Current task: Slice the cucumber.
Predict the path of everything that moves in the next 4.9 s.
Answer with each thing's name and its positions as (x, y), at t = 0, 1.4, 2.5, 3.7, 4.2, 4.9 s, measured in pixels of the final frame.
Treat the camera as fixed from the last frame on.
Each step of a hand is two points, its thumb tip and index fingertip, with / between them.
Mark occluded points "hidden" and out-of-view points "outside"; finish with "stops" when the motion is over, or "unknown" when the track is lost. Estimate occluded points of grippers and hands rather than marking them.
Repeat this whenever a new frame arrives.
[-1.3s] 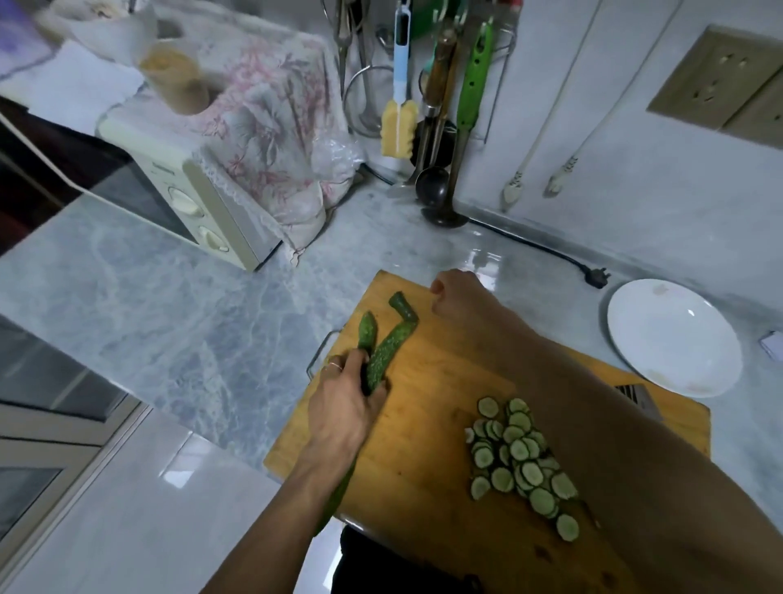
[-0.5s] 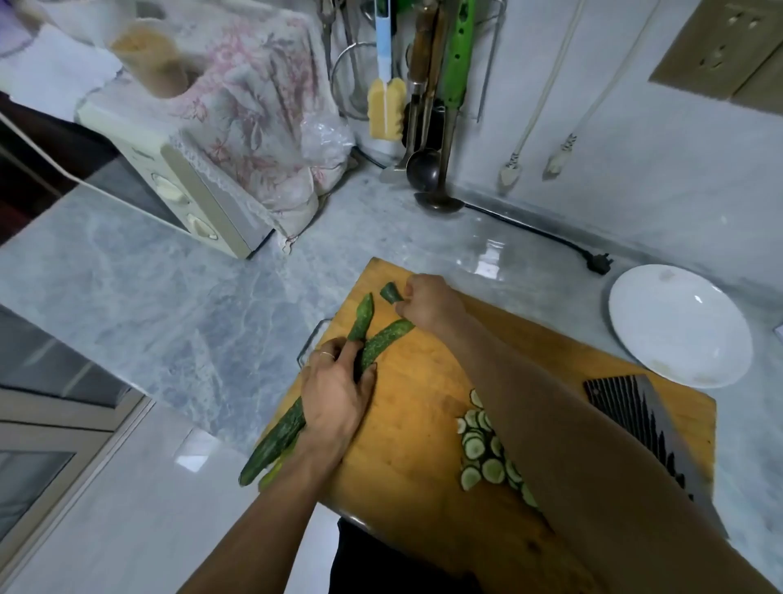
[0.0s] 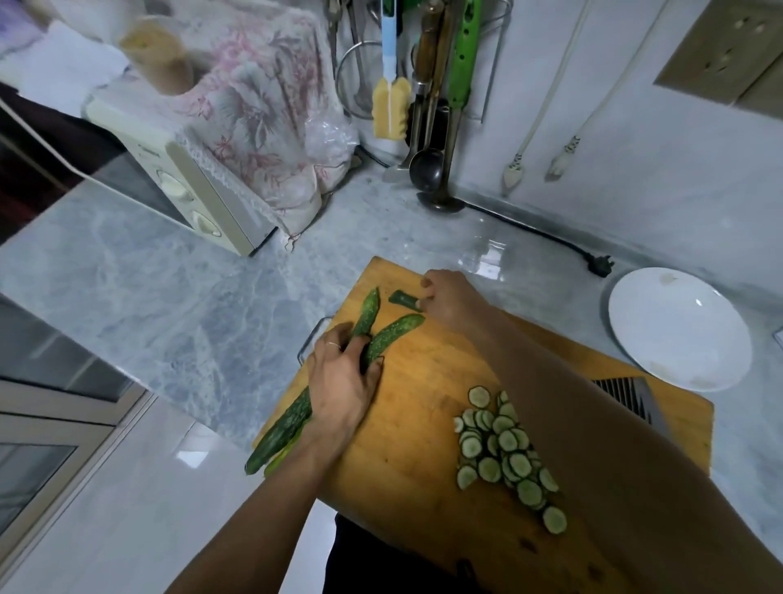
cleaver with black patterned blade: (634, 402) (721, 563) outside (582, 586) outside outside
lighter green cucumber: (333, 386) (420, 408) (403, 406) (424, 424) (423, 423) (453, 432)
pile of cucumber slices: (504, 451) (504, 451) (559, 455) (563, 441) (572, 446) (584, 433)
left hand: (379, 361)/(364, 338) (424, 417)/(414, 401) (411, 424)/(393, 395) (437, 433)/(416, 398) (435, 433)/(414, 397) (467, 443)/(450, 404)
right hand: (419, 303)/(424, 286) (642, 561)/(660, 542) (550, 530)/(538, 576) (553, 533)/(556, 560) (564, 552)/outside (635, 552)/(654, 588)

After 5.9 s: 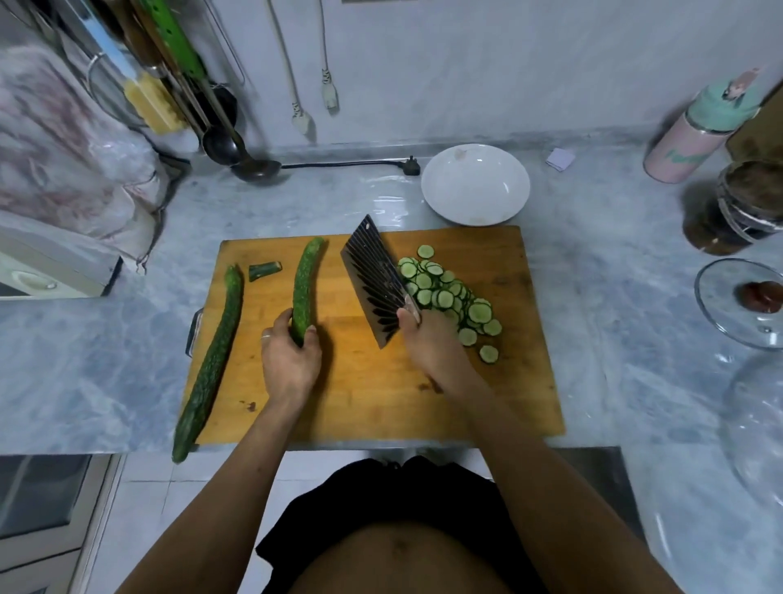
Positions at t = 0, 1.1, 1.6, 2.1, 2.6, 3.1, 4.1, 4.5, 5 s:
cleaver with black patterned blade: (379, 284) (386, 307) (391, 298) (368, 304) (360, 307) (358, 301) (360, 276) (350, 276) (362, 301)
lighter green cucumber: (301, 326) (266, 388) (285, 381) (283, 384) (281, 385) (283, 384) (285, 366) (285, 366) (283, 388)
left hand: (311, 324)/(288, 306) (342, 344)/(355, 320) (359, 335)/(353, 328) (358, 332)/(360, 321) (356, 335)/(359, 323) (353, 337)/(359, 325) (276, 287)/(287, 290) (301, 292)/(306, 284) (350, 339)/(362, 324)
right hand: (401, 306)/(410, 342) (413, 355)/(427, 373) (418, 323)/(437, 378) (399, 344)/(406, 392) (390, 345)/(403, 392) (384, 342)/(389, 391) (393, 306)/(404, 360) (383, 303)/(402, 355) (399, 341)/(413, 392)

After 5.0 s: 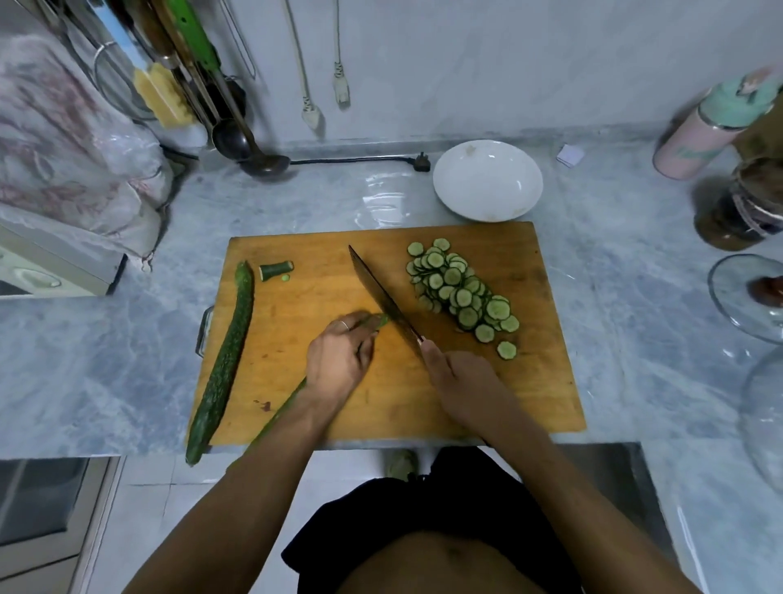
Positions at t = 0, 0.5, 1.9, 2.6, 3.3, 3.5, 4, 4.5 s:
cleaver with black patterned blade: (384, 298) (380, 301) (374, 292) (378, 300) (381, 314) (382, 314) (369, 296) (379, 316)
right hand: (423, 338)/(437, 389) (412, 344)/(416, 390) (401, 332)/(406, 379) (408, 347)/(414, 396) (423, 358)/(423, 405) (421, 359)/(421, 408) (399, 334)/(403, 384) (416, 358)/(423, 406)

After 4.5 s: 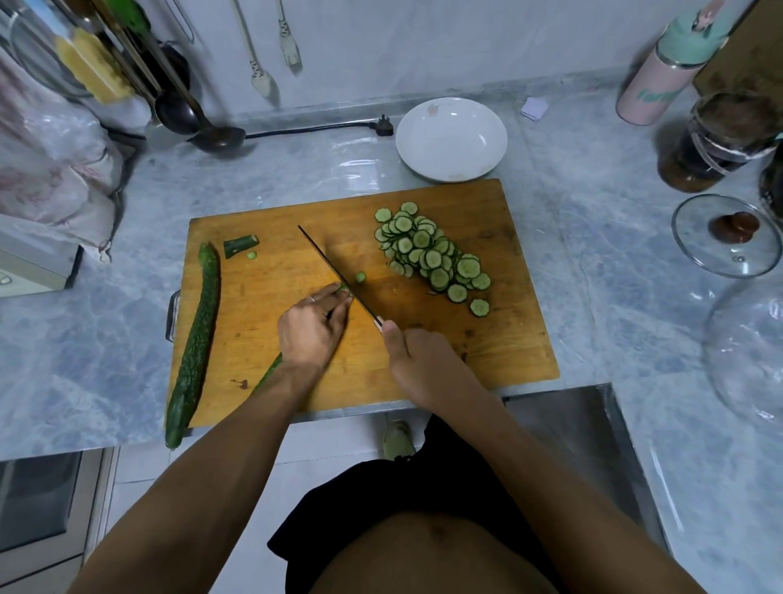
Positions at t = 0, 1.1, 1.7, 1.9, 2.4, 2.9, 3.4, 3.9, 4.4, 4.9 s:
cleaver with black patterned blade: (344, 280) (339, 268) (327, 265) (325, 262) (335, 280) (328, 268) (329, 272) (329, 278) (321, 259) (322, 272)
lighter green cucumber: (278, 363) (292, 350) (292, 350) (292, 349) (293, 350) (292, 351) (292, 352) (291, 351) (291, 353) (285, 352)
left hand: (343, 301)/(345, 297) (333, 312)/(343, 297) stops
right hand: (385, 319)/(395, 365) (383, 301)/(393, 354) (363, 304)/(371, 347) (360, 300)/(369, 343) (378, 319)/(384, 369) (365, 304)/(370, 350) (368, 310)/(375, 360) (368, 317)/(375, 365) (360, 296)/(365, 341) (368, 308)/(376, 356)

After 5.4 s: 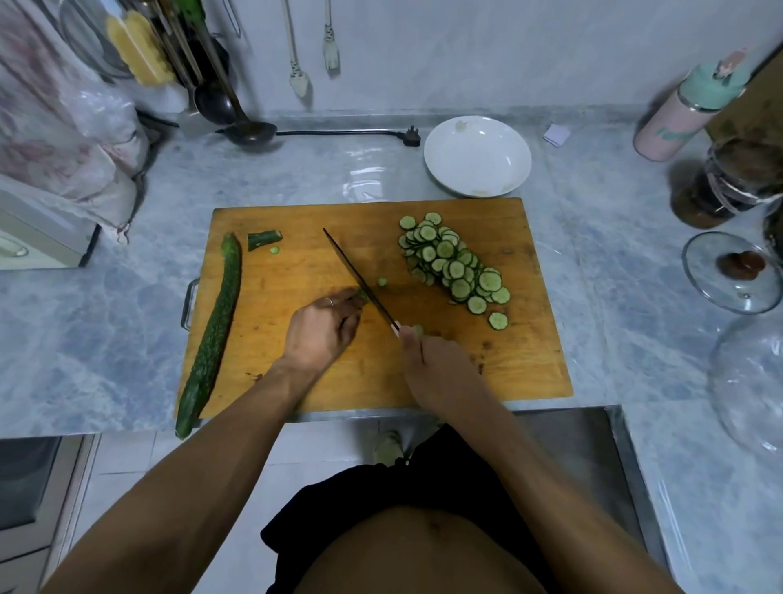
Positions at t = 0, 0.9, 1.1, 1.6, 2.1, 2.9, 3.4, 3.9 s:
cleaver with black patterned blade: (363, 282) (343, 265) (351, 268) (355, 284) (342, 256) (361, 289) (348, 266) (352, 277)
right hand: (404, 323)/(405, 368) (376, 306)/(375, 346) (382, 308)/(383, 352) (393, 329)/(397, 378) (373, 296)/(375, 339) (400, 332)/(403, 386) (378, 307)/(381, 355) (394, 320)/(393, 358)

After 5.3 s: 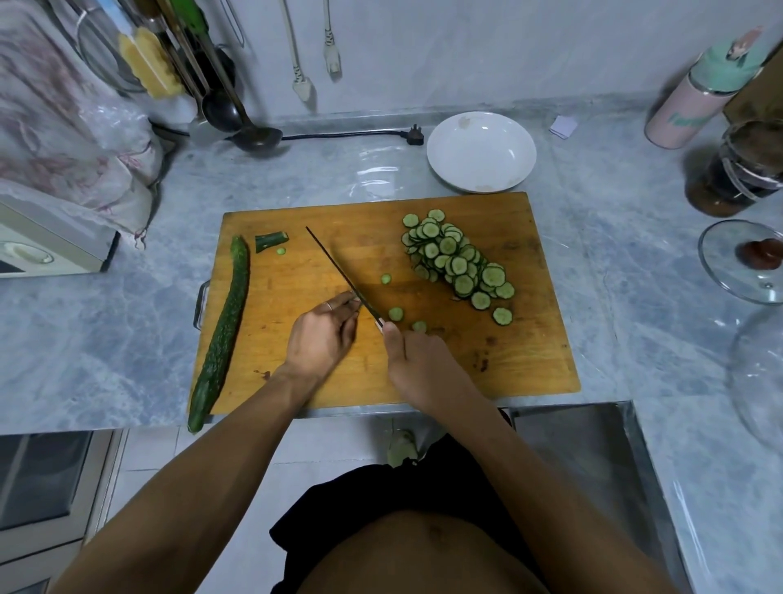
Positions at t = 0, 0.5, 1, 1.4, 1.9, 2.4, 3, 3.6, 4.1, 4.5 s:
cleaver with black patterned blade: (347, 279) (345, 263) (352, 277) (344, 280) (343, 267) (348, 285) (338, 274) (350, 279) (341, 285) (337, 278)
right hand: (385, 319)/(390, 369) (377, 300)/(379, 352) (392, 316)/(396, 365) (381, 319)/(389, 370) (377, 305)/(383, 355) (388, 325)/(394, 373) (372, 311)/(378, 360) (390, 318)/(397, 365) (381, 322)/(391, 367) (372, 318)/(381, 364)

